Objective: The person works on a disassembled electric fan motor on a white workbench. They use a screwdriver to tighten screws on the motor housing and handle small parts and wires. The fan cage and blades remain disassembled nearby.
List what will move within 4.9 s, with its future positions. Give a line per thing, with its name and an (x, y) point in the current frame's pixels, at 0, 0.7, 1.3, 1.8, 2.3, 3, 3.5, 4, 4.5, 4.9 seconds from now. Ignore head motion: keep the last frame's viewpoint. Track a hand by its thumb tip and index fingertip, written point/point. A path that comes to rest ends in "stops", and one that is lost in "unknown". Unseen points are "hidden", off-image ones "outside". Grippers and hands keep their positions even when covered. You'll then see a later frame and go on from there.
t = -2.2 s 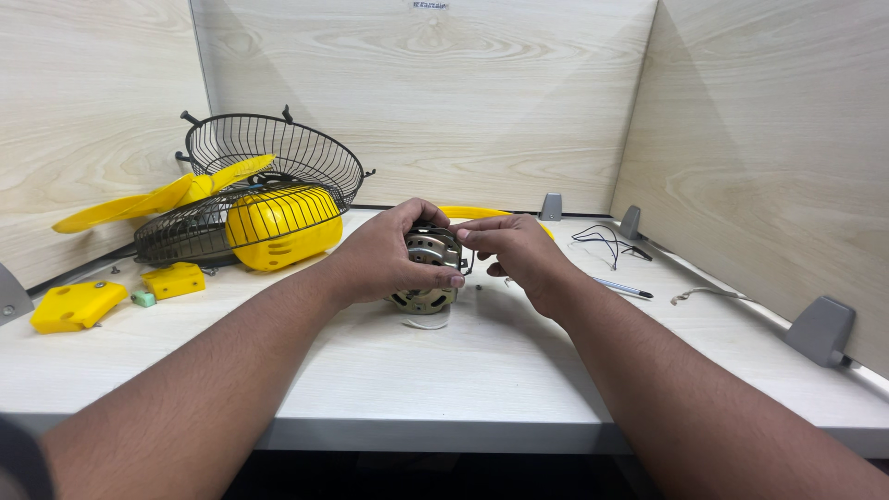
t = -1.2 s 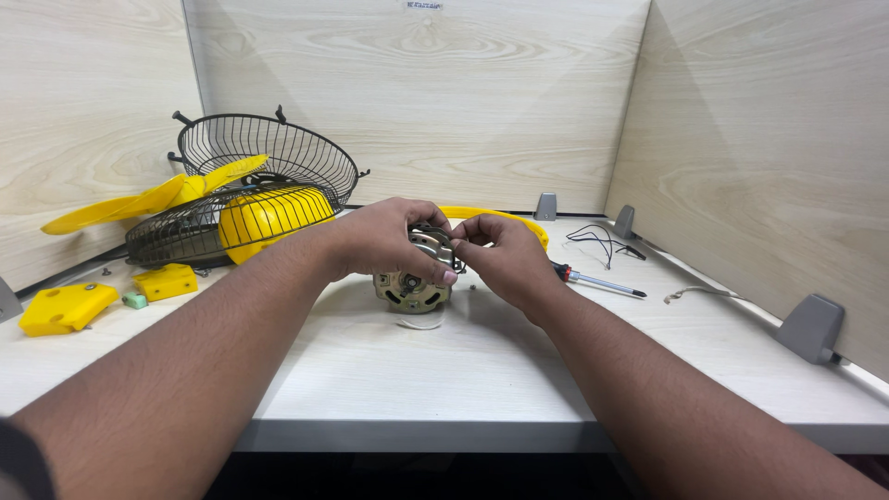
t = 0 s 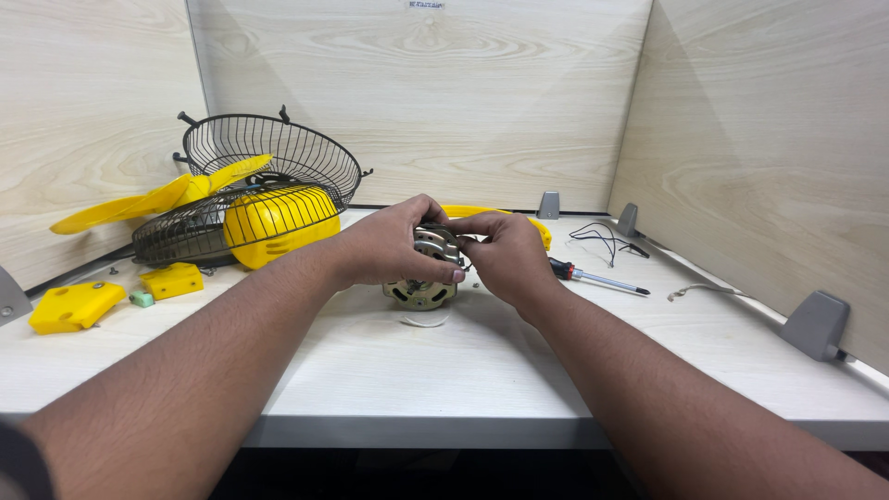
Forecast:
metal fan motor: (424, 269) (425, 269) (391, 216) (403, 239) (425, 266) stops
left hand: (458, 283)/(443, 230) (459, 284)/(446, 240) (424, 235)/(388, 181) (432, 234)/(407, 197) (461, 285)/(445, 234) (469, 283)/(439, 227) stops
right hand: (457, 245)/(447, 229) (467, 243)/(466, 214) (474, 288)/(479, 284) (471, 226)/(477, 225) (447, 243)/(455, 241) (456, 243)/(469, 246) (457, 240)/(466, 245) (453, 236)/(458, 251) (453, 235)/(463, 246) (451, 231)/(458, 243)

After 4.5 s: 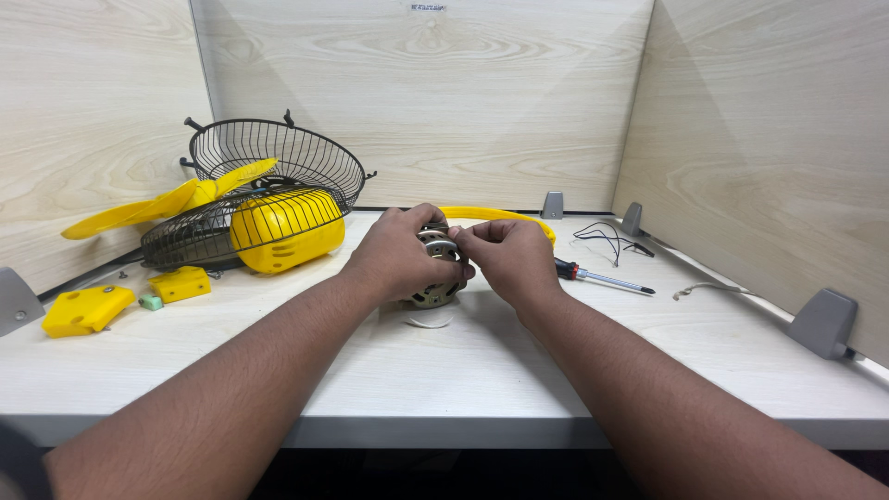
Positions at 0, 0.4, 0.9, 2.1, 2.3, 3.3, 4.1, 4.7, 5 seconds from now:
red and black screwdriver: (582, 272) (582, 272) (582, 272) (582, 272) (582, 272) (582, 272) (582, 272) (570, 258) (587, 183)
left hand: (473, 281)/(441, 230) (471, 283)/(441, 230) (475, 285)/(443, 229) (475, 287)/(444, 230) (474, 287)/(445, 230) (474, 286)/(446, 228) (458, 282)/(413, 212) (441, 255)/(405, 214) (462, 263)/(401, 223)
right hand: (455, 236)/(466, 247) (454, 233)/(461, 244) (455, 236)/(468, 248) (459, 235)/(468, 252) (462, 232)/(467, 253) (468, 240)/(465, 251) (491, 234)/(483, 246) (548, 267)/(554, 246) (582, 195)/(588, 171)

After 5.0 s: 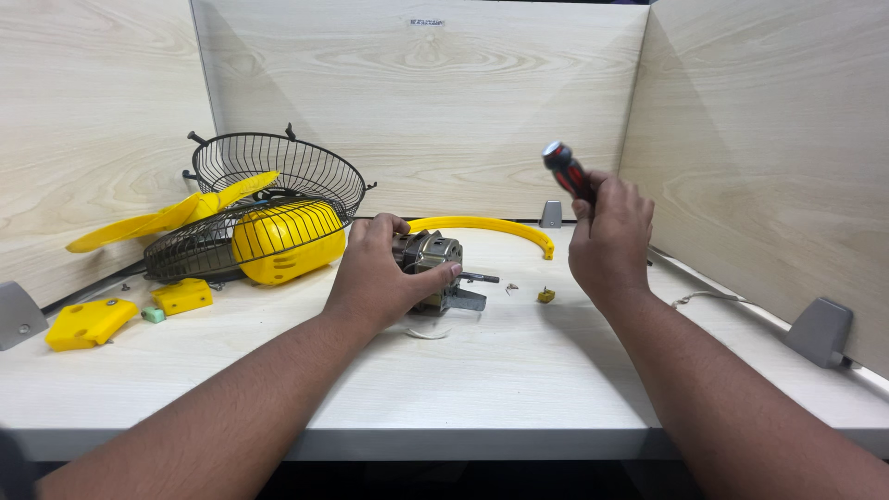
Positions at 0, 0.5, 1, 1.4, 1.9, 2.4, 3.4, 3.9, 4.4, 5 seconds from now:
red and black screwdriver: (585, 194) (549, 218) (517, 236) (518, 247) (517, 247) (518, 247) (519, 249) (520, 249) (520, 248) (513, 254)
left hand: (461, 274)/(401, 234) (462, 272)/(404, 253) stops
right hand: (581, 205)/(586, 181) (567, 211)/(558, 207) (556, 229)/(552, 223) (558, 234)/(552, 228) (558, 231)/(549, 229) (561, 230)/(556, 227) (561, 226)/(562, 230) (564, 226)/(561, 230) (565, 226)/(562, 230) (550, 245)/(551, 233)

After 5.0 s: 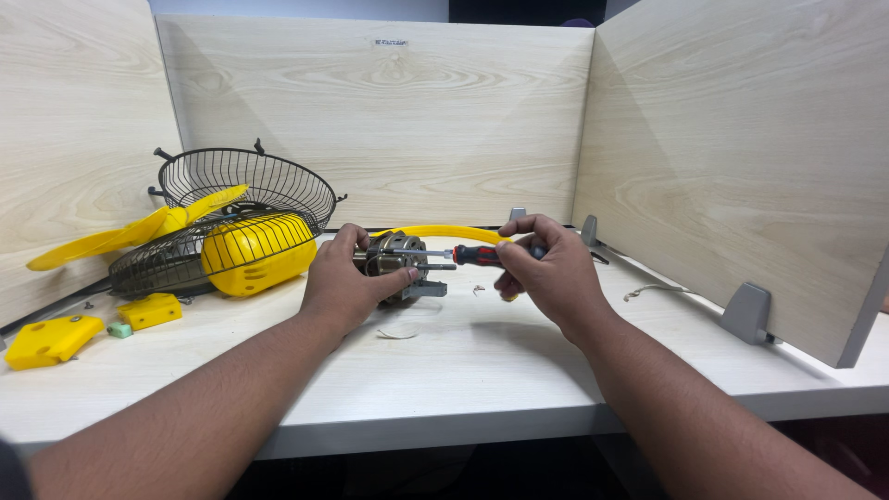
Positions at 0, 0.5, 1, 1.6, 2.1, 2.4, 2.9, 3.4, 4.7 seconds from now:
red and black screwdriver: (467, 256) (455, 267) (451, 276) (449, 276) (450, 277) (453, 283) (450, 282) (452, 283) (490, 268)
left hand: (416, 280)/(371, 255) (409, 280)/(368, 253) (403, 285)/(367, 251) (398, 286)/(365, 251) (399, 287)/(367, 249) (401, 285)/(370, 249) (401, 287)/(371, 250) (404, 289)/(371, 249) (406, 302)/(389, 231)
right hand: (503, 246)/(504, 235) (469, 284)/(475, 261) (449, 299)/(467, 268) (458, 291)/(467, 285) (448, 292)/(456, 276) (460, 297)/(467, 290) (456, 278)/(456, 292) (460, 305)/(470, 286) (492, 271)/(498, 274)

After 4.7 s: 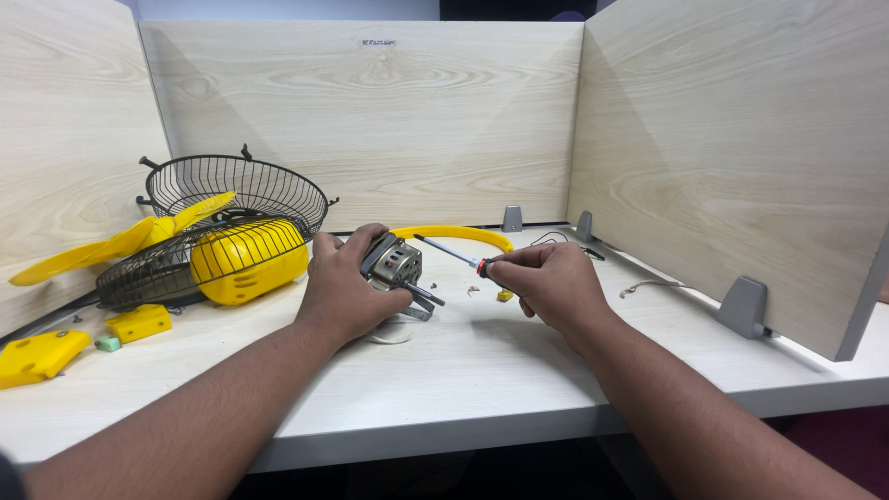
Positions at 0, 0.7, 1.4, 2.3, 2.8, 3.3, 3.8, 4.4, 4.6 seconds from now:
red and black screwdriver: (485, 268) (471, 278) (470, 279) (471, 278) (469, 281) (471, 278) stops
right hand: (487, 271)/(493, 274) (475, 277)/(480, 298) (478, 277)/(481, 299) (478, 274)/(484, 298) (475, 278)/(480, 297) (479, 276)/(484, 296) (476, 275)/(481, 295) (484, 282)/(493, 277) (479, 286)/(485, 274)

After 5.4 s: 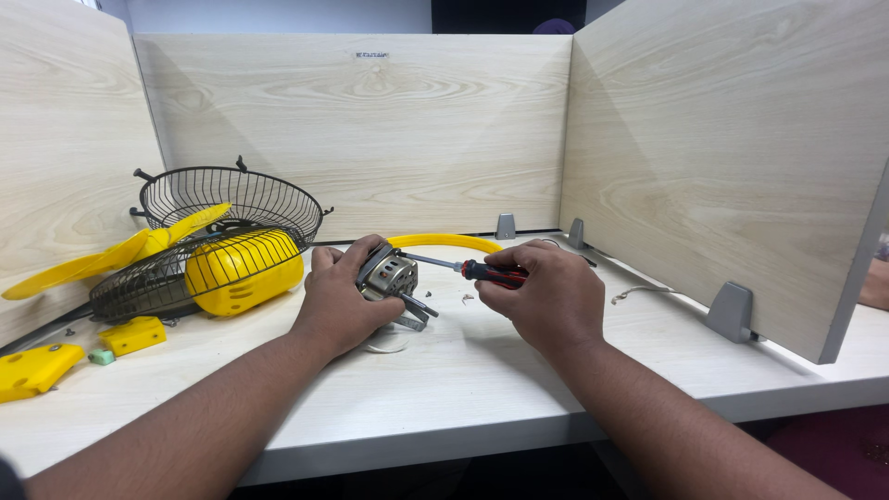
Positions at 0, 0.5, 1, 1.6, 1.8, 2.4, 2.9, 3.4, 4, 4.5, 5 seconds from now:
red and black screwdriver: (469, 269) (467, 278) (468, 281) (467, 280) (467, 283) (465, 278) (469, 281) (467, 280) (466, 282) stops
right hand: (481, 287)/(495, 262) (473, 292)/(490, 278) (484, 308)/(490, 281) (470, 294)/(479, 264) (471, 299)/(476, 262) (467, 290)/(478, 277) (481, 302)/(491, 278) (475, 303)/(481, 278) (474, 300)/(484, 281) (476, 300)/(483, 300) (477, 313)/(485, 291)

